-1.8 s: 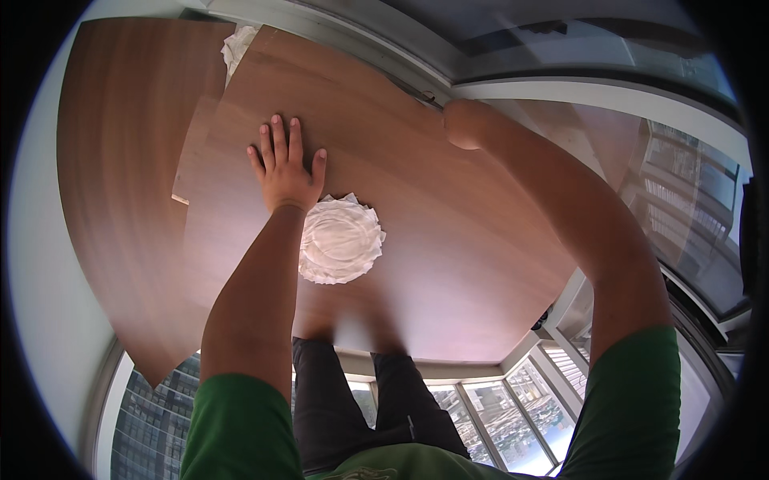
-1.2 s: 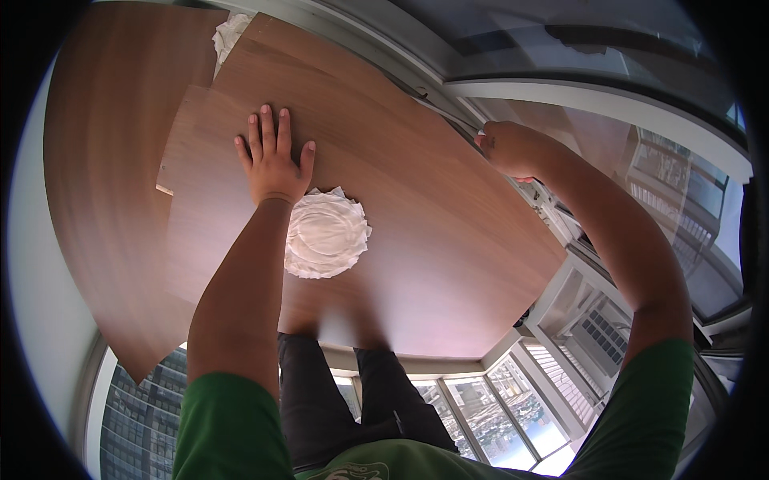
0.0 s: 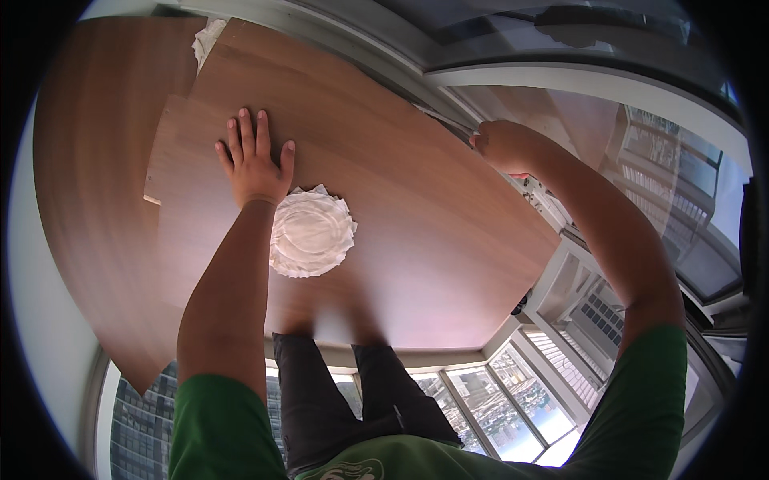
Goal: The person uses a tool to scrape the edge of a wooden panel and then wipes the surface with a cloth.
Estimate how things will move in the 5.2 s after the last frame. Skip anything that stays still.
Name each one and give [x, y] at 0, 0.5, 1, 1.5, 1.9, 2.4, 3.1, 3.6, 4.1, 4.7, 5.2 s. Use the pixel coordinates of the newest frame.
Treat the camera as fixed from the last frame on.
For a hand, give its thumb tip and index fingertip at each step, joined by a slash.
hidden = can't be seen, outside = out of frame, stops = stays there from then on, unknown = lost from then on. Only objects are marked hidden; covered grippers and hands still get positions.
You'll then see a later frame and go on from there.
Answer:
metal file with black handle: [461, 131] [473, 140] [486, 156] [420, 101] [376, 71] [372, 54] [370, 58] [390, 78] [415, 92] [386, 75] [382, 73]
right hand: [477, 139]/[484, 148] [488, 151]/[495, 157] [498, 168]/[506, 172] [426, 109]/[439, 131] [375, 69]/[401, 93] [380, 55]/[399, 71] [378, 62]/[403, 72] [396, 78]/[415, 90] [421, 97]/[440, 109] [397, 86]/[419, 98] [397, 84]/[404, 91]

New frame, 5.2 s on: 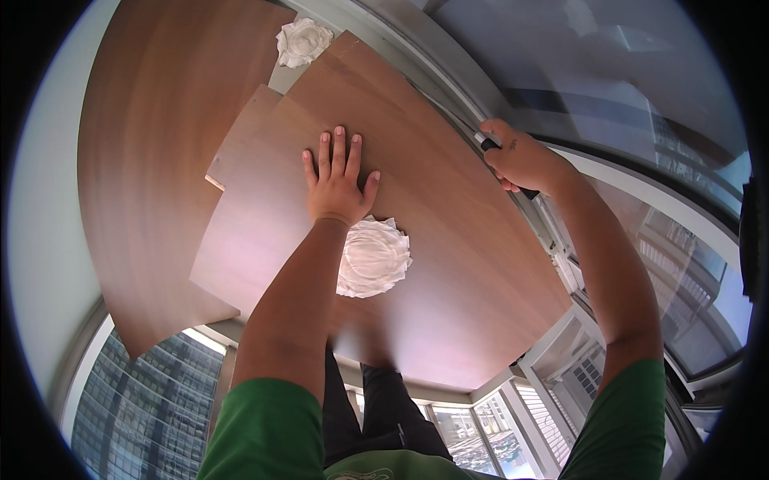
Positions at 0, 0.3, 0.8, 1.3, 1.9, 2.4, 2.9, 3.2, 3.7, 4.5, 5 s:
metal file with black handle: [472, 134] [462, 102] [449, 65] [415, 55] [414, 51] [407, 51] [388, 23] [408, 50] [391, 39] [380, 31] [380, 39]
right hand: [485, 150]/[485, 155] [504, 104]/[472, 97] [446, 31]/[441, 42] [384, 25]/[390, 38] [376, 37]/[397, 46] [367, 29]/[389, 37] [355, 27]/[371, 32] [380, 24]/[401, 38] [369, 4]/[387, 21] [344, 5]/[365, 11] [348, 12]/[368, 18]

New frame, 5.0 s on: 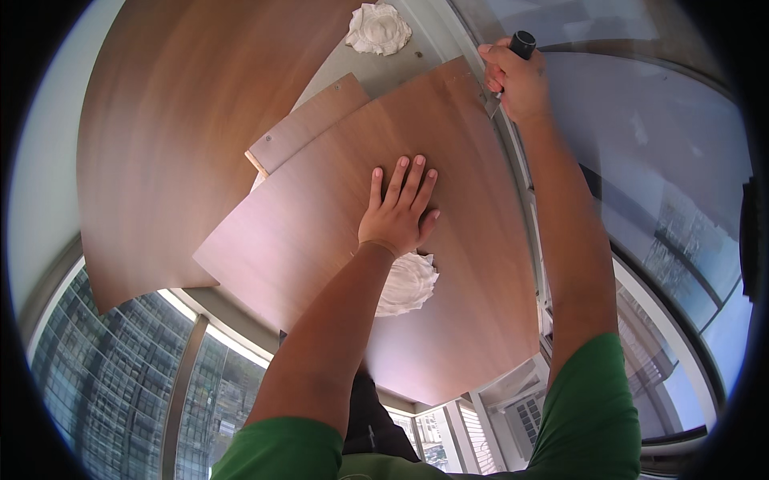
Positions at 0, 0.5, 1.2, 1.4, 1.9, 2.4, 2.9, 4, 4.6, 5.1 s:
metal file with black handle: [501, 90] [508, 72] [495, 70] [484, 32] [484, 55] [472, 39] [477, 50] [513, 99] stops
right hand: [483, 46]/[499, 62] [486, 19]/[508, 40] [478, 20]/[490, 35] [457, 26]/[471, 39] [465, 7]/[484, 23] [452, 6]/[460, 13] [459, 4]/[469, 17] [546, 90]/[512, 97] [527, 129]/[519, 111] [536, 133]/[525, 111]

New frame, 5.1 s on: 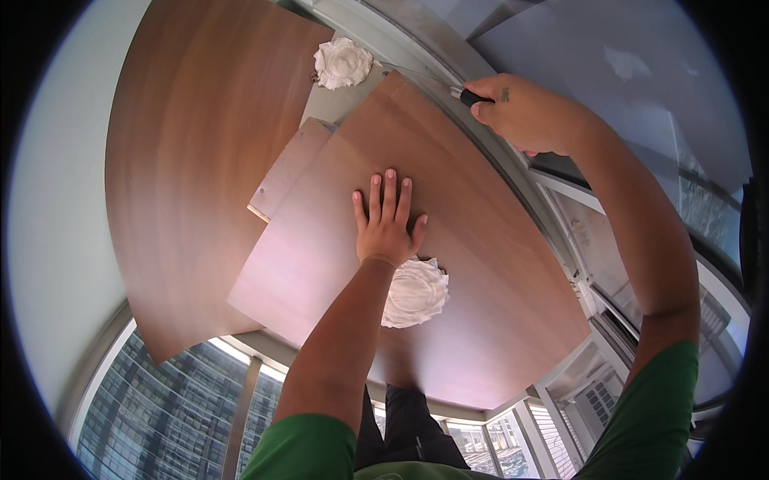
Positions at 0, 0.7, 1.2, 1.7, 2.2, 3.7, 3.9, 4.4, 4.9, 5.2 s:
metal file with black handle: [449, 89] [456, 100] [477, 125] [507, 160] [526, 171] [463, 111] [460, 111] [498, 148] [524, 197] [527, 209]
right hand: [479, 111]/[470, 93] [487, 120]/[480, 110] [500, 145]/[492, 128] [517, 172]/[513, 156] [541, 192]/[543, 195] [485, 127]/[465, 107] [480, 126]/[464, 109] [518, 163]/[499, 143] [542, 210]/[524, 188] [551, 229]/[534, 209]

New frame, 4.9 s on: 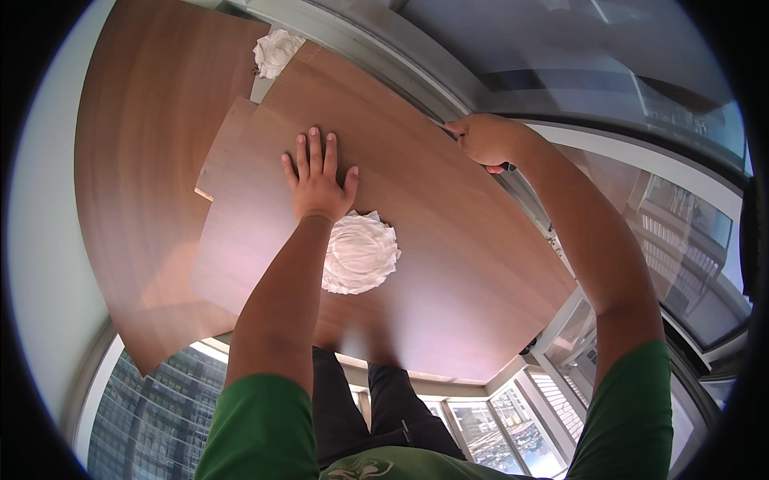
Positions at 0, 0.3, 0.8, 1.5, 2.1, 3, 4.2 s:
metal file with black handle: [452, 132] [462, 147] [506, 232] [445, 366] [455, 365] [462, 353] [471, 379]
round white cloth: [357, 252] [357, 252] [357, 252] [359, 254] [423, 154] [394, 229] [298, 186]
right hand: [473, 139]/[452, 125] [491, 161]/[472, 148] [493, 288]/[500, 274] [426, 394]/[429, 397] [432, 391]/[434, 393] [436, 382]/[439, 383] [448, 400]/[447, 402]

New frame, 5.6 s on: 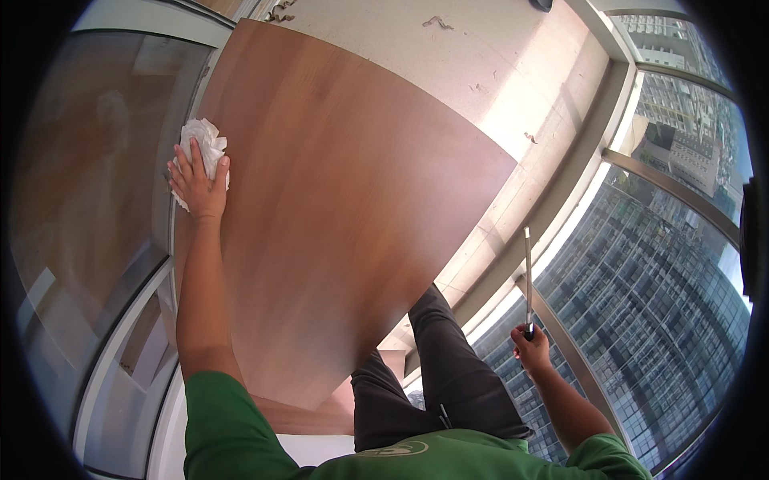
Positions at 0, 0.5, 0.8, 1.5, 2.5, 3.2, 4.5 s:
metal file with black handle: [529, 288] [572, 294] [592, 301] [525, 265] [559, 269] [341, 331] [475, 401]
round white cloth: [199, 164] [509, 262] [489, 184] [275, 376] [454, 248] [336, 417] [312, 406]
left hand: [226, 159]/[196, 138] [513, 267]/[514, 257] [507, 217]/[518, 184] [275, 369]/[269, 378] [475, 269]/[474, 245] [333, 412]/[332, 418] [313, 413]/[309, 406]
right hand: [513, 331]/[516, 333] [544, 329]/[546, 331] [558, 325]/[557, 327] [511, 301]/[517, 304] [535, 290]/[541, 290] [382, 350]/[390, 348] [496, 423]/[503, 413]

